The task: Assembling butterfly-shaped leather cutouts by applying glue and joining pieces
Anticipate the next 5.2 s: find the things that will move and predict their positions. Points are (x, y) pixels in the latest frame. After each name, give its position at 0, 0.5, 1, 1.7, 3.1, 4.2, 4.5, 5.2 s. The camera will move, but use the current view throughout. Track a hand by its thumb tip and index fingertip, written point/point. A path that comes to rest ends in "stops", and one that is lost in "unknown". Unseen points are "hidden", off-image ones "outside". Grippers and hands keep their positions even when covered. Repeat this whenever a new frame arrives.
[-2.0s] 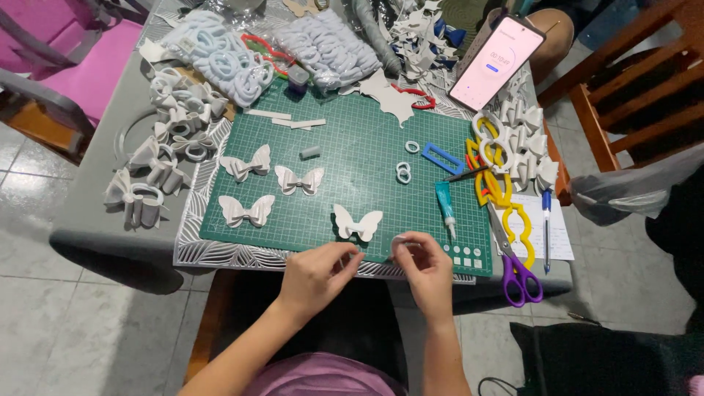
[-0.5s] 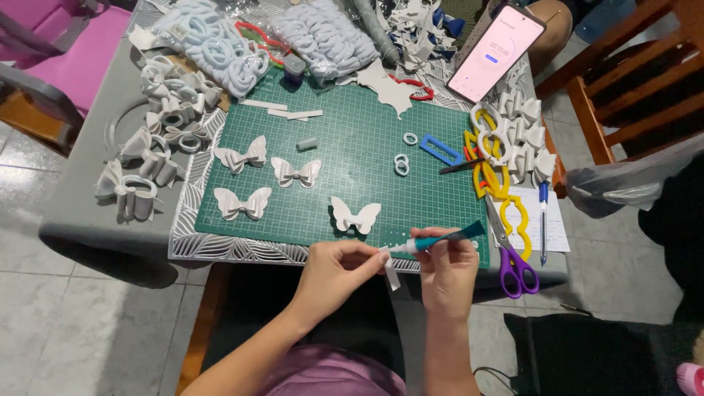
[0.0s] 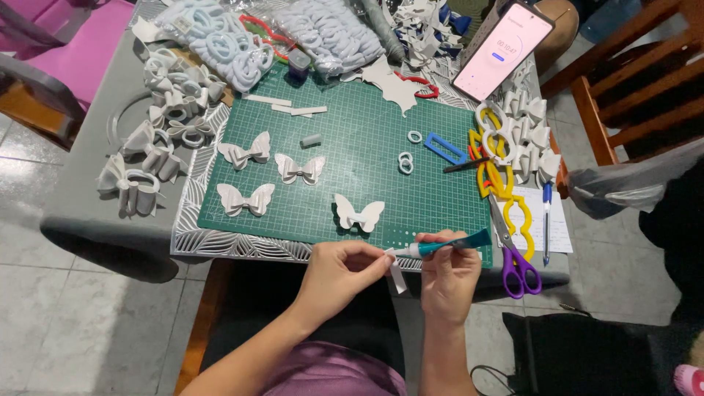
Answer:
teal glue tube: (442, 245) (443, 248) (445, 249) (451, 248) (425, 206) stops
white leather strip: (397, 274) (398, 277) (400, 278) (401, 279) (408, 212) (389, 191) (418, 203) (409, 230)
white butterfly bow with hair tie: (356, 216) (356, 216) (356, 216) (356, 216) (359, 217) (363, 221) (364, 219) (376, 220)
left hand: (390, 261)/(391, 257) (394, 264)/(393, 258) (394, 265)/(393, 260) (395, 268)/(395, 263) (357, 205)/(355, 203) (365, 228)/(369, 221) (367, 222)/(372, 218) (374, 231)/(380, 213)
right hand: (446, 245)/(436, 242) (448, 248)/(439, 244) (450, 247)/(442, 247) (458, 247)/(453, 244) (409, 223)/(407, 216) (379, 211)/(386, 187) (418, 214)/(418, 209) (391, 226)/(406, 220)

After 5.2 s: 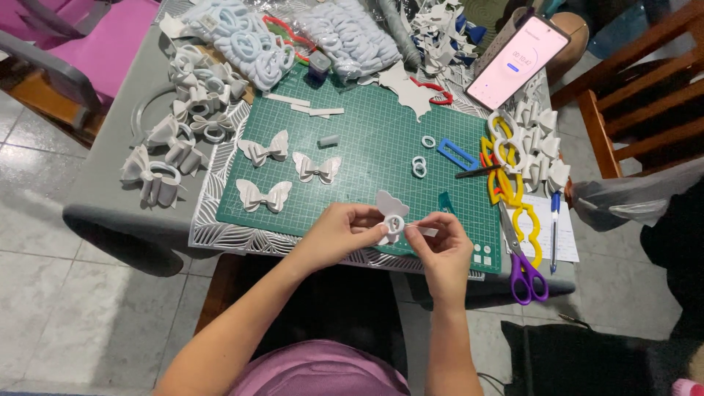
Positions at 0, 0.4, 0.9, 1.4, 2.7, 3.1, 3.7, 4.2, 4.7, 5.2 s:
white leather strip: (422, 231) (420, 229) (420, 230) (420, 229) hidden (403, 209) (398, 232) (396, 239) hidden hidden
white butterfly bow with hair tie: (392, 220) (393, 221) (396, 220) (397, 223) (402, 233) (408, 228) (411, 253) (413, 251) (411, 234) (409, 230)
left hand: (389, 231)/(394, 214) (391, 232)/(395, 212) (397, 232)/(400, 212) (396, 225)/(400, 212) (404, 237)/(404, 224) (398, 230)/(401, 221) (406, 249)/(406, 245) (403, 248)/(392, 238) (401, 236)/(397, 225) (394, 237)/(396, 227)
right hand: (405, 227)/(420, 222) (401, 226)/(420, 226) (399, 226)/(421, 226) (398, 224)/(418, 223) (402, 231)/(414, 210) (410, 235)/(411, 229) (404, 255)/(410, 246) (406, 251)/(410, 242) (405, 234)/(406, 227) (399, 234)/(410, 215)

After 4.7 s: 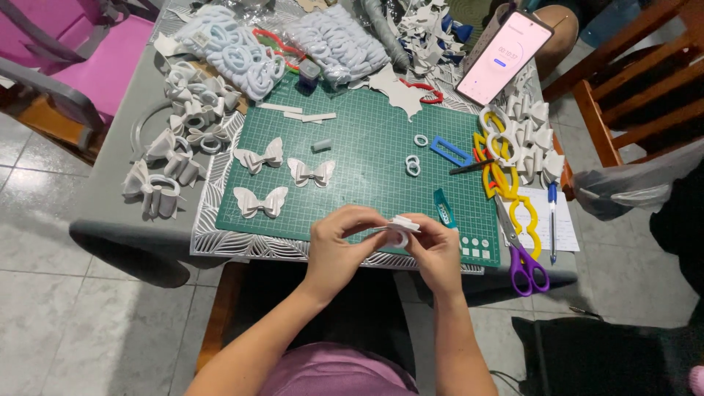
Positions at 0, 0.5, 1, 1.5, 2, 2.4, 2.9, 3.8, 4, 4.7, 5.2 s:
white butterfly bow with hair tie: (401, 230) (400, 227) (402, 224) (404, 226) (409, 218) (410, 213) (400, 219) (389, 241) (389, 246) stops
left hand: (392, 233)/(387, 222) (385, 235)/(386, 225) (387, 232)/(386, 231) (396, 238)/(396, 237) (401, 243)/(404, 232) (388, 244)/(403, 224) (389, 226)/(389, 212) (390, 241)/(392, 229) (392, 249)/(394, 235) stops
right hand: (398, 232)/(399, 225) (393, 232)/(403, 212) (396, 231)/(413, 209) (398, 233)/(420, 219) (406, 231)/(427, 220) (405, 230)/(426, 212) (394, 230)/(410, 209) (395, 237)/(409, 206) (392, 244)/(407, 207) (509, 254)/(524, 241) (532, 285)/(537, 256)

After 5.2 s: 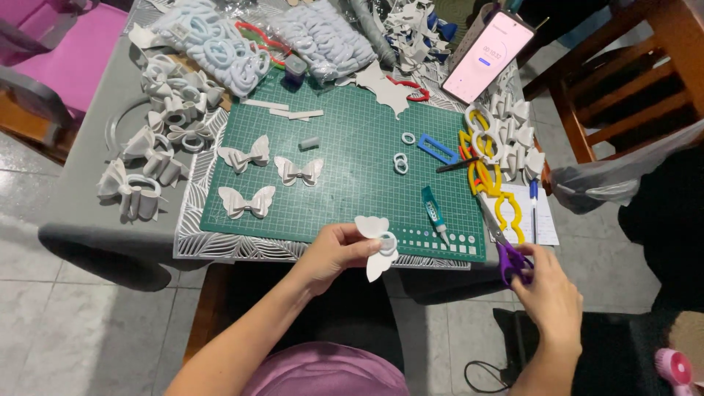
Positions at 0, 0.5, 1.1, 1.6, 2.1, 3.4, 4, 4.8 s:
white butterfly bow with hair tie: (380, 246) (384, 239) (383, 237) (388, 237) (391, 237) (389, 237) (377, 239) (386, 256)
purple-handled scissors: (504, 246) (442, 318) (419, 308) (403, 288) (401, 285) (401, 281) (489, 241) (493, 244)
left hand: (380, 247)/(387, 235) (386, 240)/(389, 233) (386, 237)/(385, 235) (396, 238)/(386, 239) (397, 240)/(390, 238) (395, 235)/(386, 236) (378, 239)/(384, 230) (389, 260)/(384, 247)
right hand: (514, 279)/(519, 252) (420, 336)/(439, 318) (397, 335)/(426, 318) (384, 312)/(394, 304) (382, 306)/(391, 303) (380, 298)/(391, 304) (476, 266)/(493, 244) (389, 258)/(399, 248)

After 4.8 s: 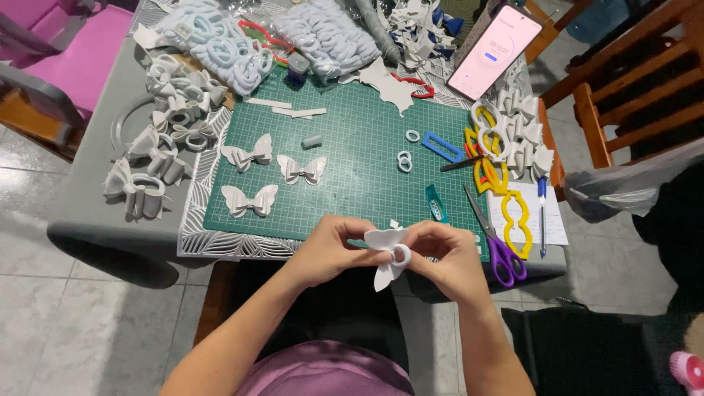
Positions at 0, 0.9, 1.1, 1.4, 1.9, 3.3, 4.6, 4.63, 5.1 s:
teal glue tube: (436, 206) (436, 206) (436, 206) (436, 206) (436, 206) (436, 206) (471, 216) (484, 225) (456, 271)
white butterfly bow with hair tie: (388, 255) (387, 261) (390, 258) (392, 253) (391, 250) (385, 289) (383, 302) (383, 299) (388, 303)
left hand: (391, 259)/(387, 246) (389, 263)/(388, 252) (394, 262)/(392, 249) (397, 256)/(392, 245) (397, 253)/(391, 243) (391, 279)/(391, 271) (373, 287)/(381, 294) (373, 285)/(381, 293) (373, 302)/(386, 305)
right hand: (392, 257)/(402, 247) (390, 258)/(401, 250) (393, 255)/(401, 249) (401, 253)/(400, 251) (396, 248)/(398, 247) (435, 268)/(427, 262) (469, 218)/(471, 213) (486, 225)/(485, 221) (469, 270)/(459, 262)

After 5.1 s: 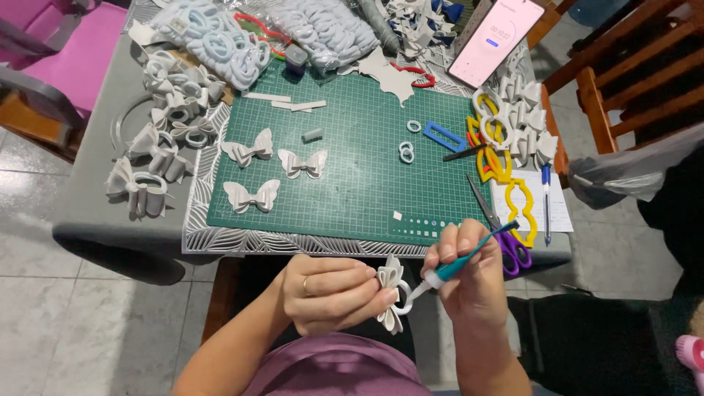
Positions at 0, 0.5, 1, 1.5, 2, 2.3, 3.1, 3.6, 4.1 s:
teal glue tube: (460, 261) (448, 261) (450, 263) (448, 261) (447, 260) (446, 261) (449, 253) (453, 250) (456, 187)
white butterfly bow with hair tie: (393, 294) (394, 298) (396, 302) (397, 303) (397, 305) (397, 304) (399, 305) (402, 307) (368, 247)
left hand: (378, 293)/(390, 296) (382, 296)/(395, 302) (385, 299)/(398, 306) (386, 300)/(398, 307) (388, 299)/(398, 308) (387, 303)/(398, 309) (388, 303)/(399, 310) (393, 305)/(401, 312) (380, 245)/(368, 236)
right hand: (474, 260)/(463, 252) (456, 258)/(447, 256) (460, 261)/(449, 258) (457, 256)/(448, 256) (454, 255)/(446, 255) (455, 254)/(446, 255) (457, 248)/(449, 249) (462, 243)/(453, 245) (454, 190)/(459, 182)

